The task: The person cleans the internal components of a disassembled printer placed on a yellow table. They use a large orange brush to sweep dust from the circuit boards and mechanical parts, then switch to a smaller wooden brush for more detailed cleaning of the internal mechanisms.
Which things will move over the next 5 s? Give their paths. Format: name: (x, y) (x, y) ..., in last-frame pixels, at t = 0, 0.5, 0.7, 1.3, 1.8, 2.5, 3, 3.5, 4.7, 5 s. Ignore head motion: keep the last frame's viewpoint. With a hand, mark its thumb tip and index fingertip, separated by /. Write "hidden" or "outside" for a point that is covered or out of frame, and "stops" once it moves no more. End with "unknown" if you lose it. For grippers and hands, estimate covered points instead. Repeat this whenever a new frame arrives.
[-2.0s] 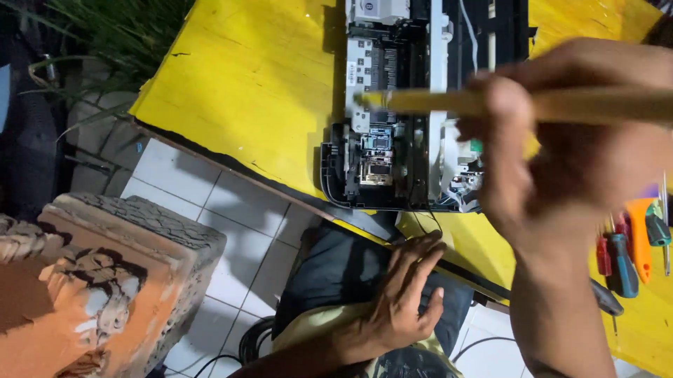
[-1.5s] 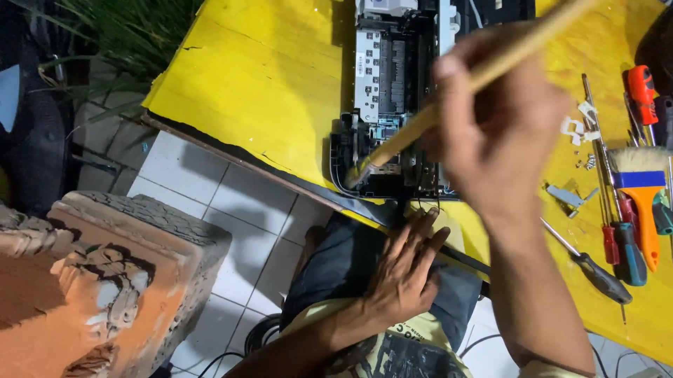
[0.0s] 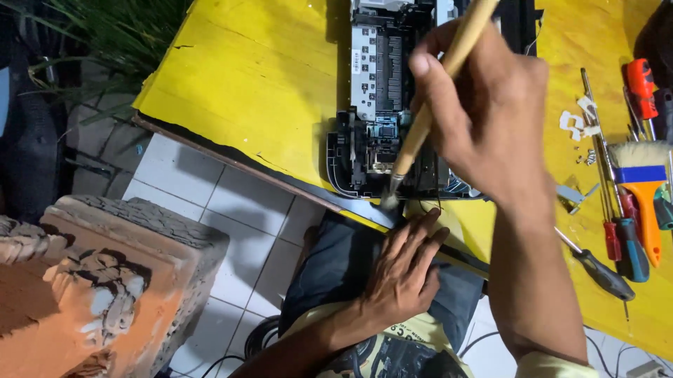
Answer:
long wooden-handled brush: (433, 100) (444, 95) (508, 60) (494, 67) (493, 68) (389, 50) (449, 54) (471, 48) (469, 100) (484, 22)
left hand: (433, 268)/(446, 230) (434, 266)/(444, 235) (432, 264)/(440, 243) (423, 253)/(432, 235) (421, 252)/(431, 237) (415, 258)/(431, 237) (410, 260)/(432, 238) (417, 255)/(429, 241) stops
right hand: (429, 52)/(431, 60) (451, 38)/(453, 54) (659, 27)/(569, 43) (614, 61)/(565, 46) (607, 41)/(551, 52) (376, 16)/(389, 34) (433, 32)/(419, 48) outside/(488, 16) outside/(489, 32) outside/(484, 13)

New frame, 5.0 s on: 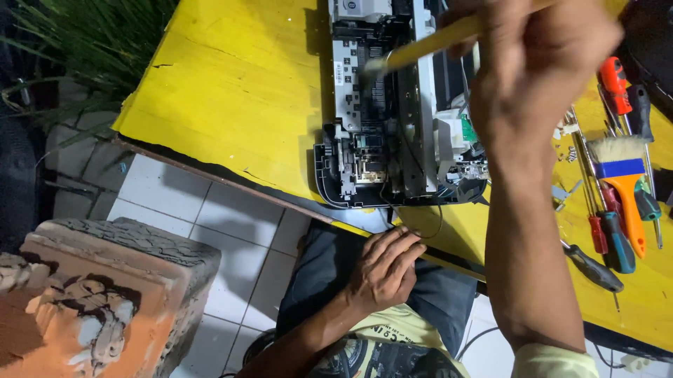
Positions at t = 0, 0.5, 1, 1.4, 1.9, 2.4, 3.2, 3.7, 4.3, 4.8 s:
long wooden-handled brush: (457, 34) (516, 51) outside (544, 164) (533, 166) (524, 163) stops
disassembled printer: (410, 89) (410, 89) (410, 89) (410, 89) (410, 89) (410, 89) (410, 89) (410, 89) (410, 89) (417, 72)
white ribbon cable: (445, 149) (445, 149) (445, 149) (445, 149) (445, 149) (419, 88) (409, 151) (449, 159) stops
left hand: (409, 260)/(423, 246) (412, 261)/(423, 247) (413, 271)/(424, 257) (443, 256)/(444, 233) (477, 174)/(467, 184) (440, 55)/(440, 38) (393, 154)/(394, 127) (441, 201)/(447, 144) (483, 171)/(435, 122) (425, 206)/(410, 175)
right hand: outside/(457, 25) (447, 41)/(450, 64) outside (521, 192)/(521, 164) (521, 190)/(517, 169) (566, 214)/(560, 199) (547, 243)/(540, 233) (527, 242)/(522, 232) (529, 177)/(559, 144) (487, 185)/(508, 157)

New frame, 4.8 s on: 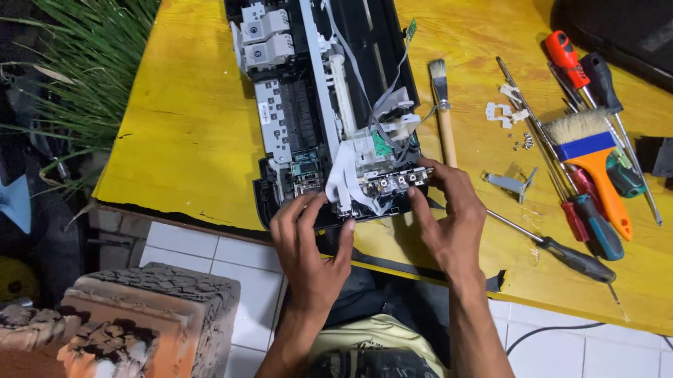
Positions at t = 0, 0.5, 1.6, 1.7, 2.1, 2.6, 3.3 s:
disassembled printer: (328, 97) (297, 108) (296, 113) (300, 113) (310, 113) stops
white ribbon cable: (343, 181) (343, 181) (343, 181) (343, 181) (343, 181) (223, 176) (224, 172)
left hand: (352, 221)/(324, 196) (229, 246)/(190, 223) (200, 230)/(174, 212) (193, 219)/(168, 203) (184, 197)/(160, 179) (234, 178)/(216, 163) (231, 169)/(226, 153)
right hand: (411, 191)/(422, 161) (358, 241)/(367, 196) outside outside (439, 5)/outside (472, 5)/outside (296, 209)/(291, 198)

